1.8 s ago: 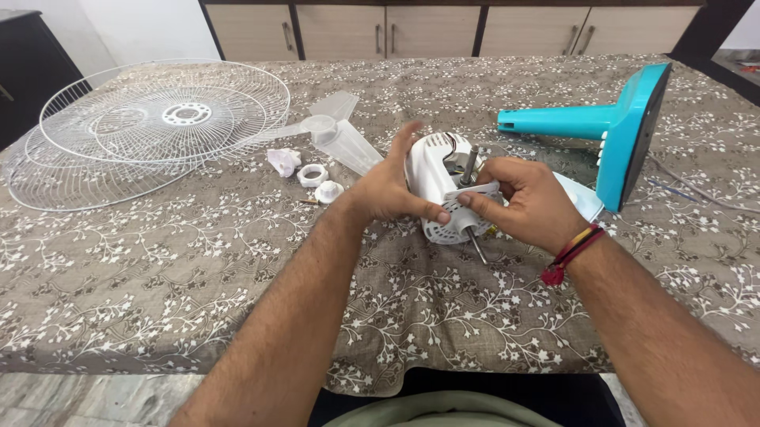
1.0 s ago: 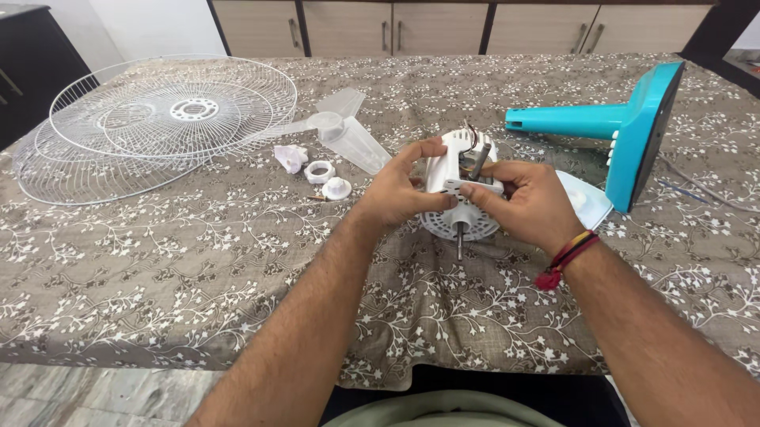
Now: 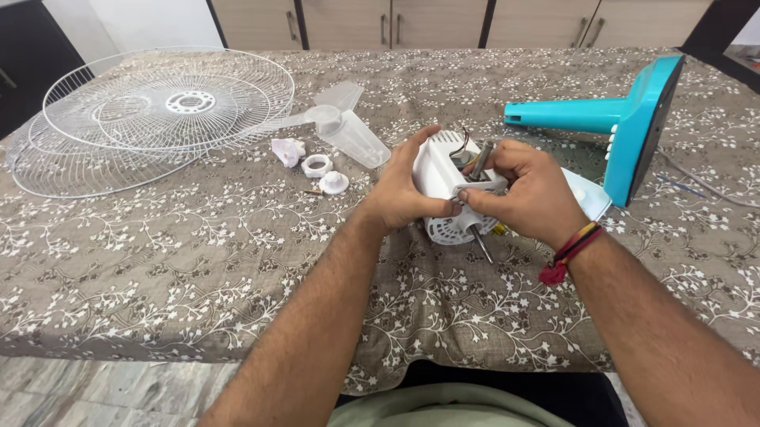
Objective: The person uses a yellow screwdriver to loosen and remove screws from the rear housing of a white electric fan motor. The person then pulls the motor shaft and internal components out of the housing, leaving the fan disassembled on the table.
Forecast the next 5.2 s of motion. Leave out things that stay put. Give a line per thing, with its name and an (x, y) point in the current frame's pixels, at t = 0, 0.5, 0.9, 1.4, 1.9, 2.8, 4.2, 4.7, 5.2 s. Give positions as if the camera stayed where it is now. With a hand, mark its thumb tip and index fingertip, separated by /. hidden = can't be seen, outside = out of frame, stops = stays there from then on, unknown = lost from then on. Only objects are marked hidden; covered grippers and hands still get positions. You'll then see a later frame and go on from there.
white fan motor housing: (451, 187) (451, 188) (450, 189) (445, 189) (443, 186) (449, 187) (426, 190) (424, 189) (417, 188)
left hand: (451, 214)/(437, 125) (452, 215)/(435, 127) (448, 217)/(431, 128) (442, 227)/(414, 132) (440, 225)/(397, 143) (437, 248)/(399, 147) (410, 222)/(428, 170) (415, 222)/(410, 169) (420, 218)/(391, 178)
right hand: (465, 200)/(465, 175) (461, 195)/(463, 178) (459, 198)/(463, 178) (479, 217)/(477, 189) (483, 204)/(475, 187) (484, 213)/(485, 180) (498, 224)/(481, 215) (491, 214)/(490, 205) (479, 208)/(476, 196)

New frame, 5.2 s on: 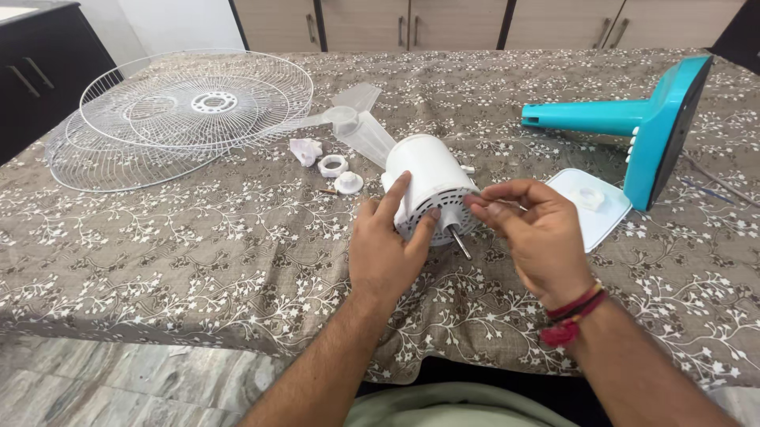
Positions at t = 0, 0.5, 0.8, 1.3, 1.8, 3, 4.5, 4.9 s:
left hand: (433, 216)/(404, 176) (432, 217)/(405, 176) (431, 213)/(405, 175) (428, 211)/(405, 174) (428, 211)/(407, 175) (425, 218)/(404, 184) (436, 216)/(437, 170) (435, 216)/(437, 171)
right hand: (492, 207)/(490, 195) (468, 205)/(471, 197) (464, 209)/(469, 201) (449, 217)/(467, 204) (447, 213)/(472, 196) (450, 217)/(465, 185) (483, 253)/(490, 244) (479, 252)/(486, 241)

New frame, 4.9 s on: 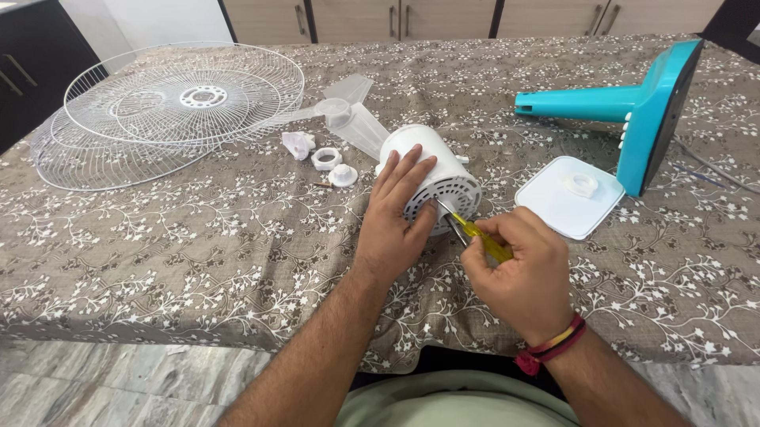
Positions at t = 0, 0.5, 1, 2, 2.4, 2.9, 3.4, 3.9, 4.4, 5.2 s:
yellow screwdriver: (475, 232) (477, 235) (465, 234) (458, 224) (458, 221) (466, 228) (470, 235) (488, 235) (471, 233) (469, 230)
right hand: (475, 240)/(482, 230) (477, 241)/(478, 227) (458, 234)/(470, 225) (457, 218)/(468, 223) (456, 226)/(465, 219) (465, 234)/(468, 228) (467, 244)/(480, 229) (488, 245)/(494, 240) (472, 243)/(481, 238) (471, 242)/(480, 238)

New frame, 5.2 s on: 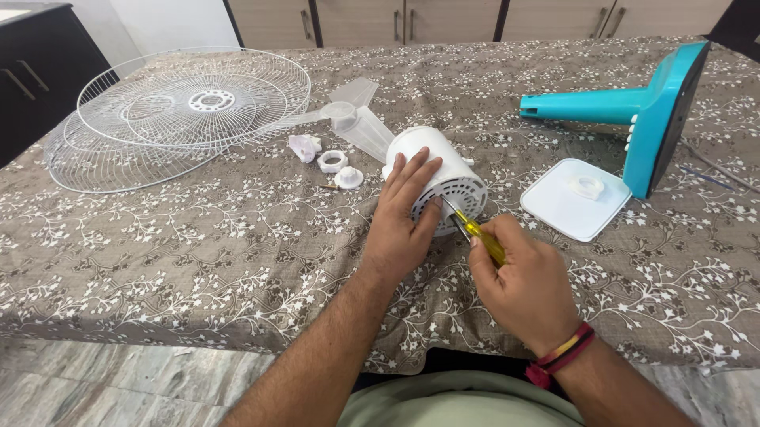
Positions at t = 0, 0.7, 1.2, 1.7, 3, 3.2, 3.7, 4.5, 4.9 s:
right hand: (477, 242)/(486, 239) (479, 236)/(488, 242) (472, 238)/(479, 238) (470, 238)/(478, 233) (487, 233)/(479, 213) (480, 226)/(476, 220) (476, 236)/(479, 233) (481, 231)/(483, 228) (476, 228)/(478, 223)

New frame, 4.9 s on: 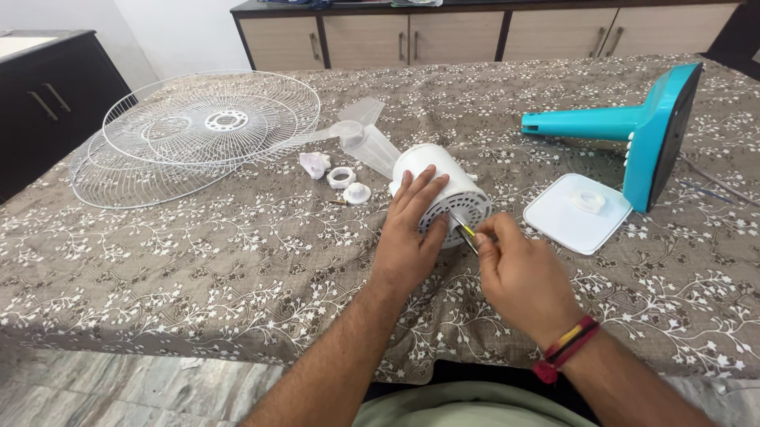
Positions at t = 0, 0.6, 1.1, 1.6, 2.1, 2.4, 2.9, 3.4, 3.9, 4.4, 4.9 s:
yellow screwdriver: (473, 235) (470, 235) (471, 235) (483, 235) (476, 236) (474, 236) (480, 236) (472, 232) (491, 231) stops
right hand: (479, 237)/(481, 232) (477, 243)/(474, 235) (480, 246)/(481, 251) (483, 241)/(477, 224) (481, 238)/(486, 238) (485, 245)/(478, 233) (477, 238)/(478, 228) (476, 236)/(480, 246) (483, 238)/(477, 242) (477, 243)/(474, 241) (482, 243)/(471, 238)

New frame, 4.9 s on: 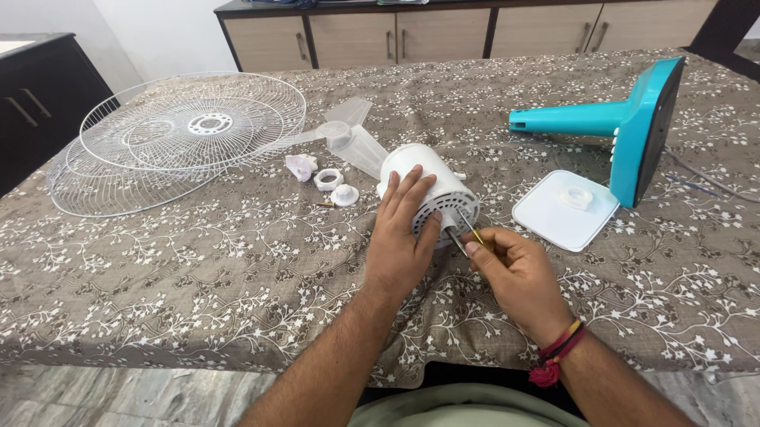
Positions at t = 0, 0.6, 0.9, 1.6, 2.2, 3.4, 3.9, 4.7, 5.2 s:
yellow screwdriver: (480, 238) (477, 239) (470, 240) (463, 243) (465, 245) (472, 239) (469, 241) (488, 241) (462, 237)
right hand: (471, 246)/(461, 241) (480, 246)/(474, 227) (468, 245)/(470, 233) (463, 252)/(473, 242) (465, 252)/(473, 245) (472, 247)/(486, 239) (469, 247)/(477, 245) (498, 245)/(480, 239) (468, 245)/(461, 251)

